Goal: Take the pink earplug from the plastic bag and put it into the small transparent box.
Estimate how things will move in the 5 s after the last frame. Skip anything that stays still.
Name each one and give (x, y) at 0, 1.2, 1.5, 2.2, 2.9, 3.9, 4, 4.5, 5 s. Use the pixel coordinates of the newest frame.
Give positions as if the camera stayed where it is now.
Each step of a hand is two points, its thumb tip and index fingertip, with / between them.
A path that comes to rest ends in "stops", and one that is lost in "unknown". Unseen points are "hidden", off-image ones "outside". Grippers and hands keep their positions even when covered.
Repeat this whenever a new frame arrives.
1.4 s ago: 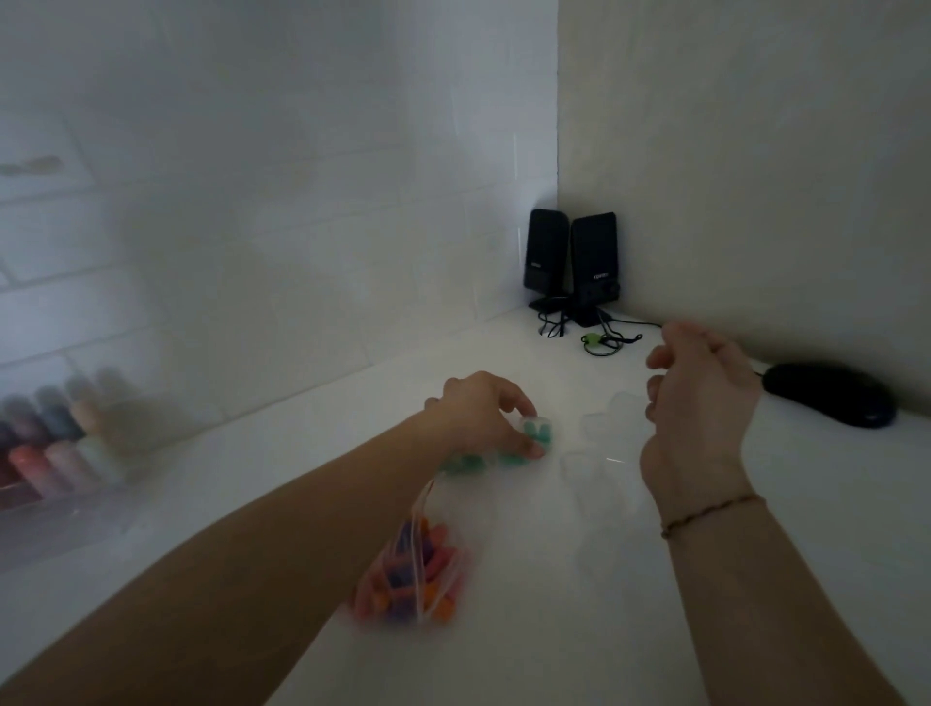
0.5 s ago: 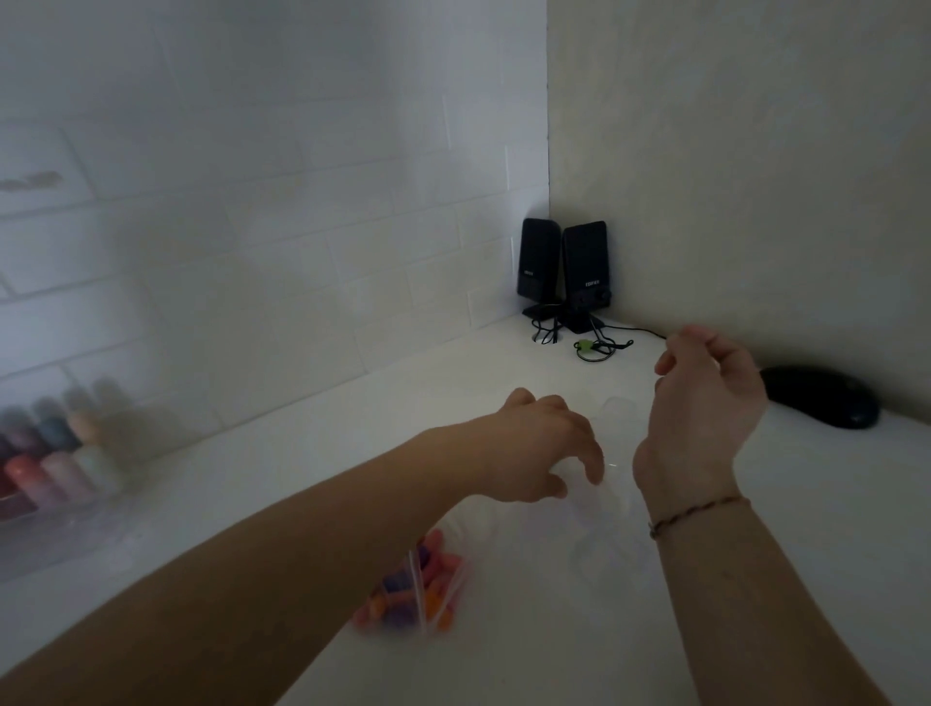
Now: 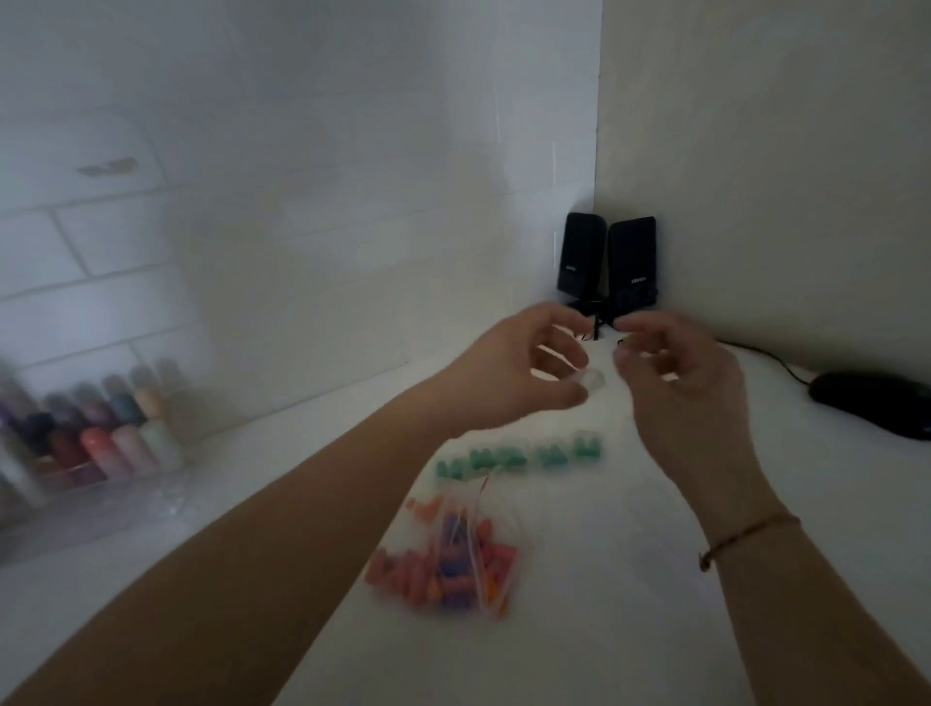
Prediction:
small transparent hinged box: (585, 378) (418, 455) (429, 459) (375, 453) (400, 460) (409, 465) (414, 464) (420, 464) (410, 465)
pink foam earplug: hidden hidden hidden (476, 562) (519, 520) (551, 515) (510, 459) (401, 479) (390, 471)
left hand: (586, 394)/(588, 337) (389, 454)/(414, 455) (407, 461)/(461, 460) (388, 435)/(414, 421) (381, 414)/(445, 442) (386, 418)/(448, 446) (390, 419)/(452, 445) (407, 427)/(457, 464) (385, 423)/(443, 447)
right hand: (625, 348)/(616, 324) (432, 444)/(440, 453) (441, 440)/(442, 450) (478, 550)/(483, 564) (496, 462)/(503, 467) (548, 508)/(543, 509) (511, 457)/(510, 447) (394, 498)/(413, 478) (501, 552)/(491, 547)

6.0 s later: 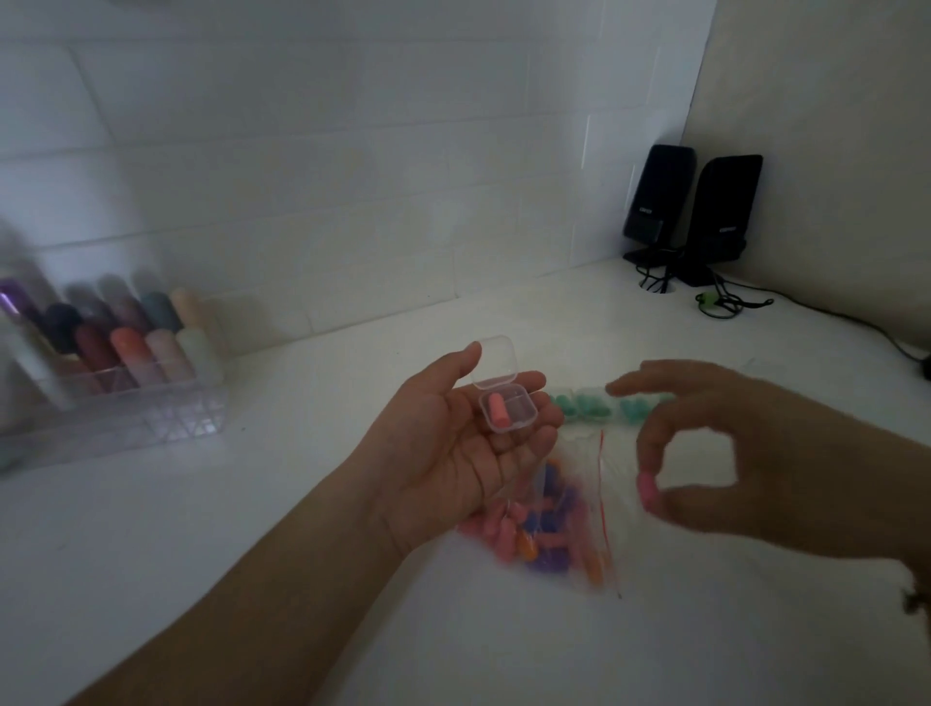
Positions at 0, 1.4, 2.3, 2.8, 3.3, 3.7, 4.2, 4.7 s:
small transparent hinged box: (508, 406) (558, 422) (547, 452) (550, 451) stops
small transparent hinged box: hidden hidden hidden hidden (742, 518) (658, 420) (548, 358) (551, 373)
plastic zip bag of colorful earplugs: (544, 521) (544, 521) (454, 503) (523, 524) (565, 540) (533, 531) stops
pink foam earplug: (498, 409) (546, 424) (539, 453) hidden hidden hidden hidden hidden
pink foam earplug: (647, 491) (564, 422) (553, 452) (556, 452) stops
left hand: (491, 354)/(550, 392) (580, 453)/(554, 342) (402, 524)/(477, 438) (526, 592)/(575, 446) (566, 629)/(619, 477) (613, 511)/(597, 338) (556, 366)/(545, 327) (571, 391)/(555, 344)
right hand: (642, 529)/(630, 479) (562, 409)/(550, 392) (548, 432)/(551, 422) (744, 454)/(741, 435) (731, 550)/(697, 492) (642, 387)/(640, 389) (594, 370)/(589, 365) (555, 400)/(567, 356)

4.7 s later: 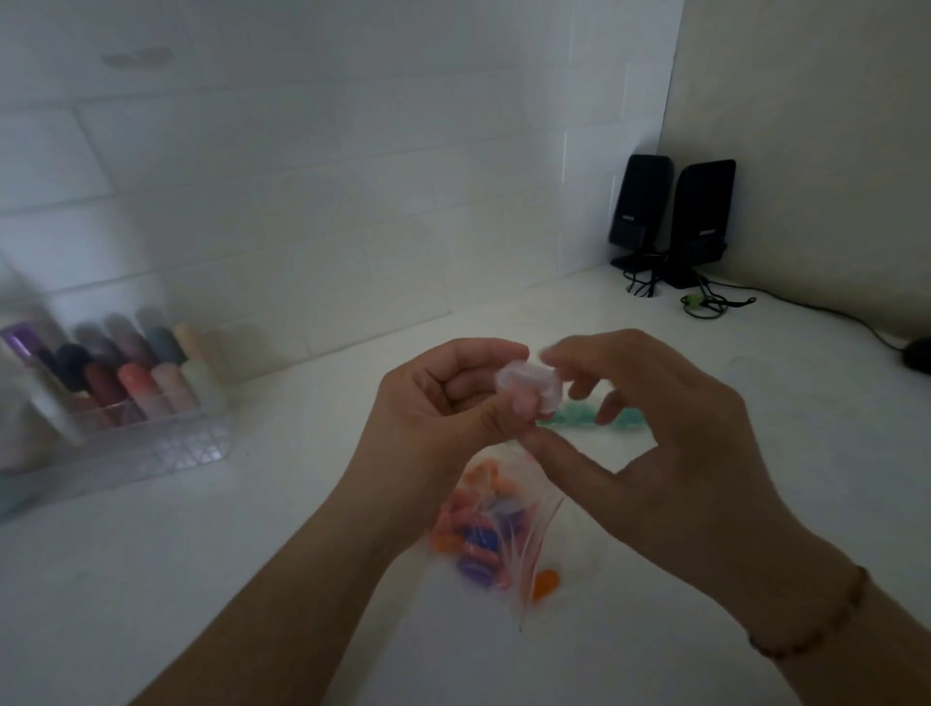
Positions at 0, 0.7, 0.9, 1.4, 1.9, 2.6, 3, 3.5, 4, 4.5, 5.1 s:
small transparent hinged box: (528, 387) (529, 379) (529, 381) (535, 404) (434, 388) (451, 393) (487, 397) (511, 395) (462, 371) (461, 370) (504, 404)
pink foam earplug: hidden hidden hidden hidden hidden (524, 532) (539, 406) (502, 413) (453, 379) (454, 378) (496, 408)
left hand: (546, 404)/(532, 359) (523, 378)/(544, 347) (528, 396)/(536, 346) (542, 446)/(557, 367) (454, 363)/(480, 350) (450, 358)/(500, 356) (503, 361)/(529, 356) (506, 367)/(554, 363) (469, 338)/(490, 323) (437, 334)/(484, 324) (515, 370)/(553, 355)
right hand: (533, 412)/(542, 370) (566, 380)/(568, 370) (571, 379)/(567, 379) (563, 379)/(564, 366) (518, 514)/(487, 483) (508, 510)/(508, 500) (540, 431)/(550, 418) (502, 425)/(493, 412) (576, 518)/(557, 520) (525, 512)/(515, 507) (557, 394)/(556, 380)

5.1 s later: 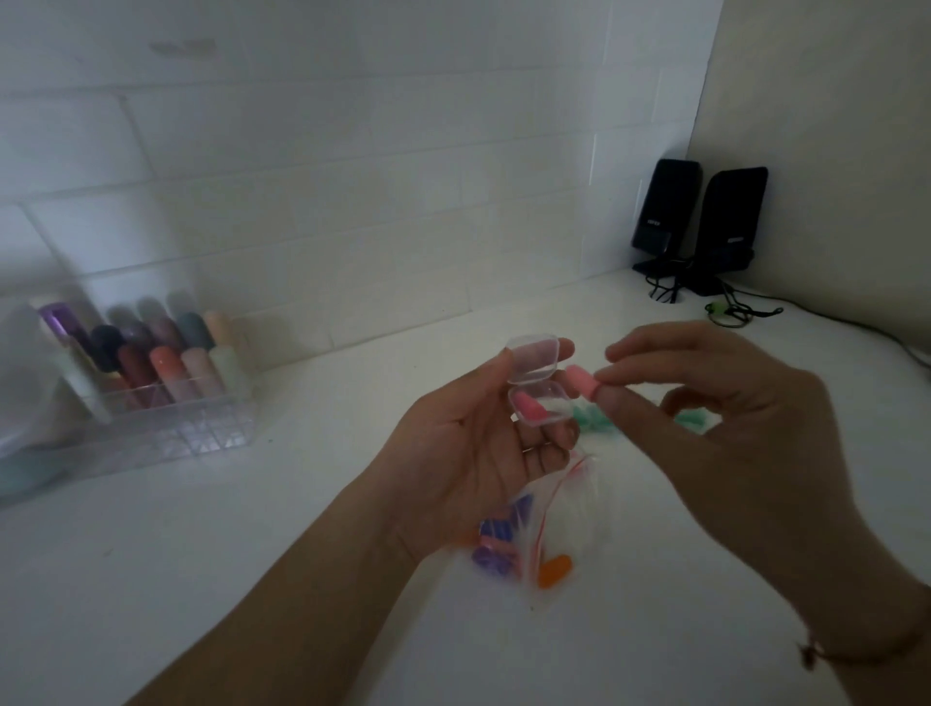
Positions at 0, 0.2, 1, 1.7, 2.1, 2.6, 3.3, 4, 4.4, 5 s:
small transparent hinged box: (540, 402) (546, 407) (559, 411) (595, 441) (588, 444) hidden hidden hidden hidden hidden
small transparent hinged box: hidden hidden hidden hidden hidden (772, 474) (606, 400) (578, 393) (592, 386) (578, 390)
pink foam earplug: (531, 406) (537, 412) (548, 417) (586, 449) (580, 448) hidden hidden hidden hidden hidden
pink foam earplug: (580, 381) (557, 406) (564, 414) (598, 449) (593, 449) hidden hidden hidden hidden hidden
left hand: (558, 368)/(587, 356) (571, 379)/(596, 365) (570, 407)/(570, 303) (582, 422)/(593, 455) (595, 424)/(595, 461) (665, 488)/(663, 481) (569, 370)/(607, 413) (558, 394)/(591, 379) (585, 399)/(592, 368) (583, 378)/(600, 365)
right hand: (594, 395)/(595, 380) (575, 413)/(560, 397) (568, 405)/(544, 409) (593, 425)/(618, 428) (592, 416)/(617, 428) (754, 491)/(788, 461) (617, 430)/(609, 364) (603, 417)/(615, 409) (599, 397)/(599, 363) (625, 386)/(621, 385)

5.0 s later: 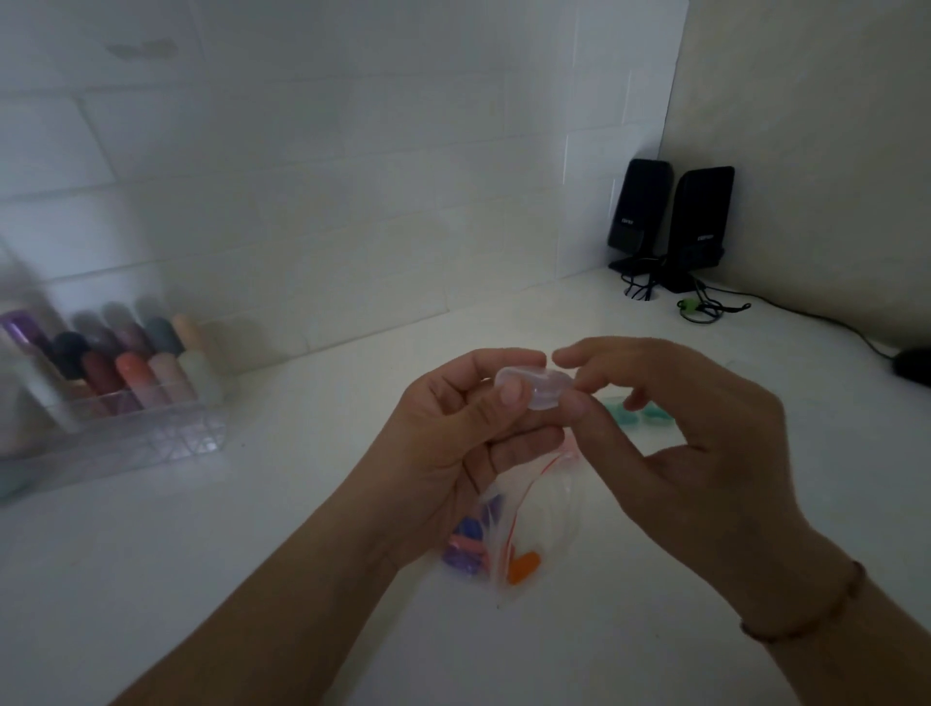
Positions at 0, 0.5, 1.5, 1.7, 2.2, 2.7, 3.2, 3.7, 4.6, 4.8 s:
small transparent hinged box: (534, 387) (524, 387) (441, 391) (447, 395) (460, 400) (512, 417) (513, 416) (451, 382) (444, 382) (444, 392)
pink foam earplug: hidden hidden hidden hidden (573, 500) (534, 403) (511, 424) (455, 380) (450, 380) (444, 392)
left hand: (533, 376)/(558, 363) (544, 392)/(548, 376) (461, 364)/(474, 353) (470, 370)/(479, 357) (475, 378)/(500, 368) (517, 388)/(551, 386) (512, 384)/(549, 371) (445, 355)/(478, 344) (428, 356)/(463, 347) (443, 359)/(466, 349)
right hand: (579, 383)/(577, 382) (559, 382)/(569, 398) (461, 534)/(492, 498) (458, 553)/(489, 533) (549, 506)/(559, 493) (509, 423)/(521, 402) (489, 438)/(490, 415) (558, 562)/(539, 548) (503, 561)/(499, 527) (559, 520)/(568, 494)

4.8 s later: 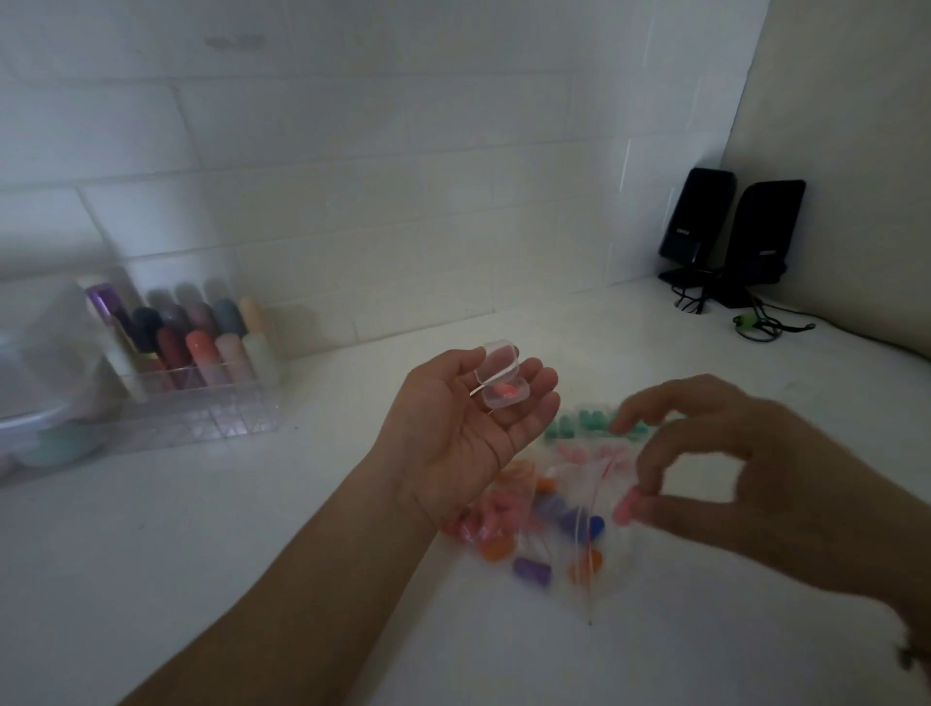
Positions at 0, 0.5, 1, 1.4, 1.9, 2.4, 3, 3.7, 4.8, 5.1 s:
small transparent hinged box: (505, 390) (559, 426) (572, 437) (583, 416) (685, 406) (660, 458) (664, 460) (668, 462) (668, 462) hidden
small transparent hinged box: hidden hidden hidden hidden hidden hidden (837, 519) (671, 378) (663, 376) (645, 383)
pink foam earplug: (505, 390) (544, 429) (559, 437) (571, 417) (674, 407) (646, 458) (667, 459) (703, 462) hidden hidden
pink foam earplug: (627, 505) (601, 406) (578, 436) (587, 419) (690, 407) (663, 460) (665, 461) (667, 463) (667, 463) hidden
left hand: (506, 357)/(528, 349) (580, 407)/(593, 380) (586, 393)/(616, 393) (609, 428)/(602, 332) (605, 411)/(602, 375) (634, 437)/(633, 406) (851, 541)/(855, 479) (704, 389)/(665, 374) (613, 349)/(686, 383) (633, 359)/(672, 376)
right hand: (631, 529)/(637, 503) (602, 434)/(600, 413) (587, 439)/(572, 433) (603, 408)/(588, 415) (683, 393)/(685, 383) (660, 421)/(684, 439) outside (723, 410)/(707, 369) (682, 391)/(675, 350) (669, 411)/(673, 367)

